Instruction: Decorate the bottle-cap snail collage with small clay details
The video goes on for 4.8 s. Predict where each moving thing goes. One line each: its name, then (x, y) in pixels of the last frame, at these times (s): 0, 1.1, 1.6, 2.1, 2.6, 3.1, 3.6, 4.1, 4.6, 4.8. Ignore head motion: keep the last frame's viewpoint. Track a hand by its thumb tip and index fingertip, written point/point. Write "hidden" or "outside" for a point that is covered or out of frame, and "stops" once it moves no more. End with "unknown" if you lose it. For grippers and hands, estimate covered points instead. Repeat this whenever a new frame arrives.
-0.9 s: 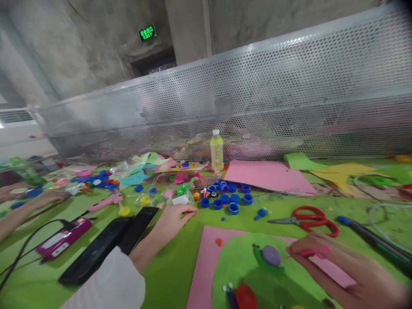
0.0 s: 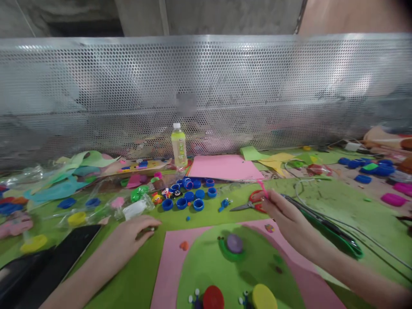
pink clay sculpting tool: (263, 189) (227, 229) (241, 233) (256, 238) (275, 244) (269, 263) (266, 265) (269, 266) (267, 270) (266, 272)
small blue clay figure: (224, 204) (217, 251) hidden hidden hidden hidden hidden hidden hidden hidden
left hand: (153, 229)/(160, 228) (210, 269)/(213, 269) unknown
right hand: (261, 200)/(254, 209) (220, 243)/(218, 243) unknown

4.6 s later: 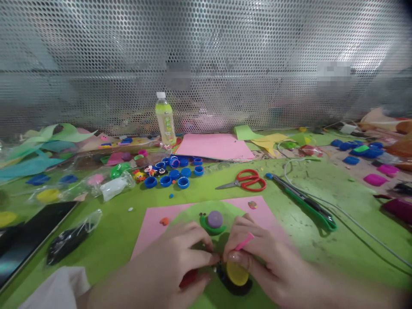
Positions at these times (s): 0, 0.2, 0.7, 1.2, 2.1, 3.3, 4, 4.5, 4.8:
pink clay sculpting tool: (239, 245) (238, 247) (247, 247) (252, 240) (262, 226) (230, 234) stops
left hand: (207, 274)/(224, 275) (208, 275)/(225, 275) (207, 282)/(224, 274) (215, 293)/(220, 268) (211, 303)/(224, 264) (213, 284)/(230, 261) (213, 284)/(231, 259) (214, 286)/(230, 260) (213, 285)/(228, 260)

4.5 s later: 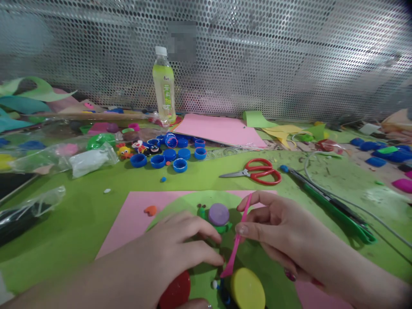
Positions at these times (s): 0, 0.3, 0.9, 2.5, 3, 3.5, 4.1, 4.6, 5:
pink clay sculpting tool: (239, 234) (240, 236) (239, 238) outside (268, 263) (331, 198) (409, 223) (285, 267) (264, 241)
plastic bag of black clay: (26, 217) (26, 217) (26, 217) (26, 217) (26, 217) (38, 204) (178, 190) (188, 222) (191, 223)
left hand: outside/(236, 275) outside/(232, 273) (195, 276)/(223, 240) unknown

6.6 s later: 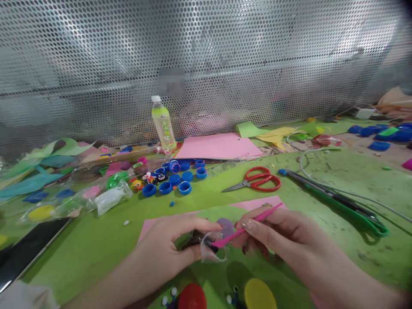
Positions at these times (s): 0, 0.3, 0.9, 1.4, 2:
pink clay sculpting tool: (248, 226) (247, 232) (255, 247) (264, 261) (265, 218)
right hand: (239, 223)/(238, 246) (239, 229)/(234, 251) (241, 251)/(233, 267) (247, 264)/(229, 272) (257, 211)/(255, 233)

